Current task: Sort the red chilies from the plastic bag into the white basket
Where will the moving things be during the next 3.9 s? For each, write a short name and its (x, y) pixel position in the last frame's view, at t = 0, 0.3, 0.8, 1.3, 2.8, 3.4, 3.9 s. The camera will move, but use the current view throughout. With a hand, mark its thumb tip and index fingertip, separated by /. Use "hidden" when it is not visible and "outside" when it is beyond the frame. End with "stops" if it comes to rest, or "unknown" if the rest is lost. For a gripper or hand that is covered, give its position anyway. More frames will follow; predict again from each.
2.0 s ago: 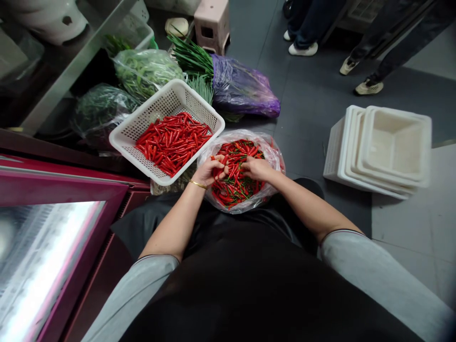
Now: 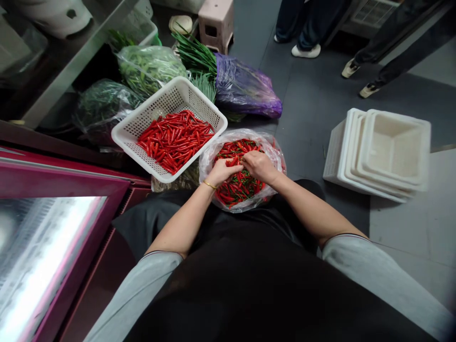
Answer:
handful of red chilies: (229, 163) (206, 158) (225, 158) (226, 158) (202, 154) (215, 153) (208, 154)
left hand: (242, 169)/(236, 169) (214, 156)/(212, 158) (240, 160)/(232, 165) (239, 164)/(232, 163) (217, 158)/(214, 156) (228, 155)/(225, 153) (221, 158)/(218, 152)
right hand: (241, 161)/(241, 163) (233, 176)/(233, 176) (237, 148)/(239, 151) (237, 150)/(238, 154) (237, 164)/(236, 161) (227, 148)/(228, 151) (227, 154)/(228, 157)

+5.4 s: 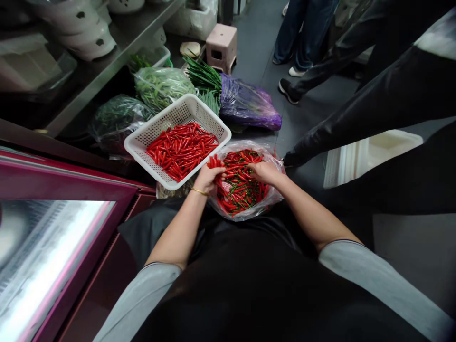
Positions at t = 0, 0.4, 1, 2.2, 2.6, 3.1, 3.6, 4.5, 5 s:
handful of red chilies: (215, 164) (193, 138) hidden hidden hidden hidden hidden hidden hidden
handful of red chilies: hidden hidden hidden (231, 170) (224, 168) (221, 169) (209, 164) (220, 171) (215, 167)
left hand: (228, 168)/(222, 164) (204, 143)/(196, 134) (241, 180)/(240, 183) (241, 172)/(238, 173) (235, 168)/(230, 170) (232, 169)/(230, 170) (217, 153)/(216, 165) (227, 173)/(223, 178) (228, 171)/(228, 174)
right hand: (250, 175)/(248, 168) (236, 168)/(242, 168) (237, 173)/(238, 176) (239, 165)/(244, 169) (239, 163)/(239, 169) (243, 171)/(244, 171) (246, 170)/(244, 170) (234, 191)/(233, 191) (238, 178)/(234, 179)

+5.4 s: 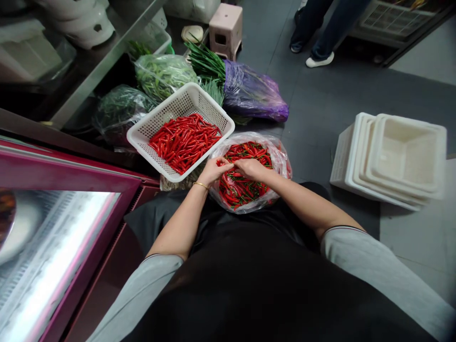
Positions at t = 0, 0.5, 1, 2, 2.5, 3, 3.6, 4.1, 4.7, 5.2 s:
handful of red chilies: (221, 163) (228, 173) (216, 171) (229, 186) (225, 186) (227, 178) (220, 172) (218, 172) (233, 178) (226, 174)
left hand: (233, 166)/(225, 167) (237, 180)/(236, 181) (226, 176)/(221, 175) (241, 177)/(237, 186) (232, 177)/(230, 179) (240, 182)/(236, 182) (228, 173)/(225, 172) (225, 177)/(222, 176) (239, 181)/(236, 181) (235, 174)/(232, 179)
right hand: (232, 172)/(234, 171) (240, 171)/(244, 185) (242, 194)/(247, 195) (240, 191)/(243, 194) (231, 164)/(231, 163) (229, 168)/(235, 173) (224, 165)/(227, 166) (223, 166)/(221, 164) (234, 174)/(241, 177) (234, 167)/(235, 166)

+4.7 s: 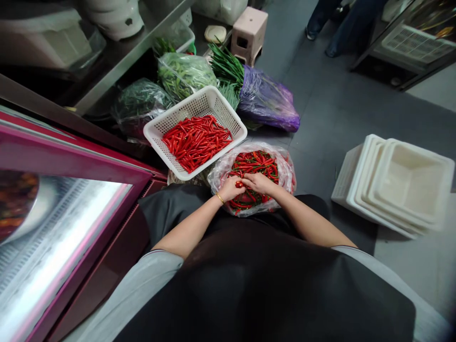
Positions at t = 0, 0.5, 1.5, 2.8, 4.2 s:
handful of red chilies: (239, 184) (233, 181) (223, 179) (236, 180) (213, 152)
left hand: (244, 188)/(242, 188) (241, 181)/(238, 186) (231, 180)/(232, 177) (239, 186)/(237, 184) (226, 159)/(221, 155)
right hand: (242, 182)/(247, 185) (241, 174)/(242, 173) (253, 176)/(256, 173) (242, 177)/(243, 176) (238, 180)/(241, 182)

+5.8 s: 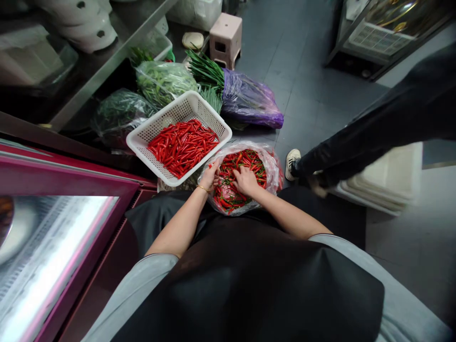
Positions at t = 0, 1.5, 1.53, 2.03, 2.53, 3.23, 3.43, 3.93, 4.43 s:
handful of red chilies: (211, 167) (210, 163) (210, 164) (216, 164) (233, 166) (228, 160) (215, 164) (226, 175) (224, 171)
left hand: (217, 159)/(217, 175) (219, 164)/(219, 168) (220, 164)/(220, 169) (227, 165)/(223, 171) (239, 169)/(237, 170) (236, 161)/(231, 162) (230, 160)/(226, 165) (231, 180)/(228, 180) (234, 164)/(229, 170)
right hand: (233, 182)/(235, 171) (234, 188)/(243, 188) (234, 185)/(243, 183) (234, 173)/(241, 171) (239, 165)/(241, 173) (232, 168)/(238, 176) (225, 176)/(233, 182) (250, 180)/(251, 179) (233, 176)/(235, 175)

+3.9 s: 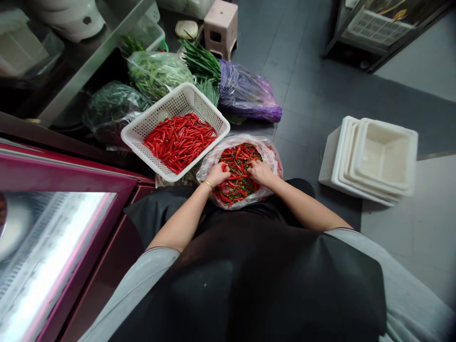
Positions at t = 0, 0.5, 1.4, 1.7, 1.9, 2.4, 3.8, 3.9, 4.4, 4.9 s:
handful of red chilies: (225, 169) (223, 165) (217, 169) (244, 172) (244, 165) (211, 164) (222, 162) (216, 159) (222, 183) (221, 164)
left hand: (231, 174)/(227, 174) (233, 157)/(228, 164) (227, 172)/(228, 174) (249, 179)/(245, 174) (252, 173)/(250, 171) (225, 164)/(217, 164) (236, 160)/(230, 160) (233, 157)/(229, 158) (232, 173)/(228, 176) (236, 165)/(233, 165)
right hand: (249, 174)/(250, 173) (233, 170)/(234, 169) (257, 170)/(260, 169) (256, 174)/(258, 175) (252, 169)/(254, 172) (257, 161)/(257, 162) (235, 164)/(243, 172) (239, 163)/(243, 172) (237, 175)/(238, 177) (238, 167)/(239, 175)

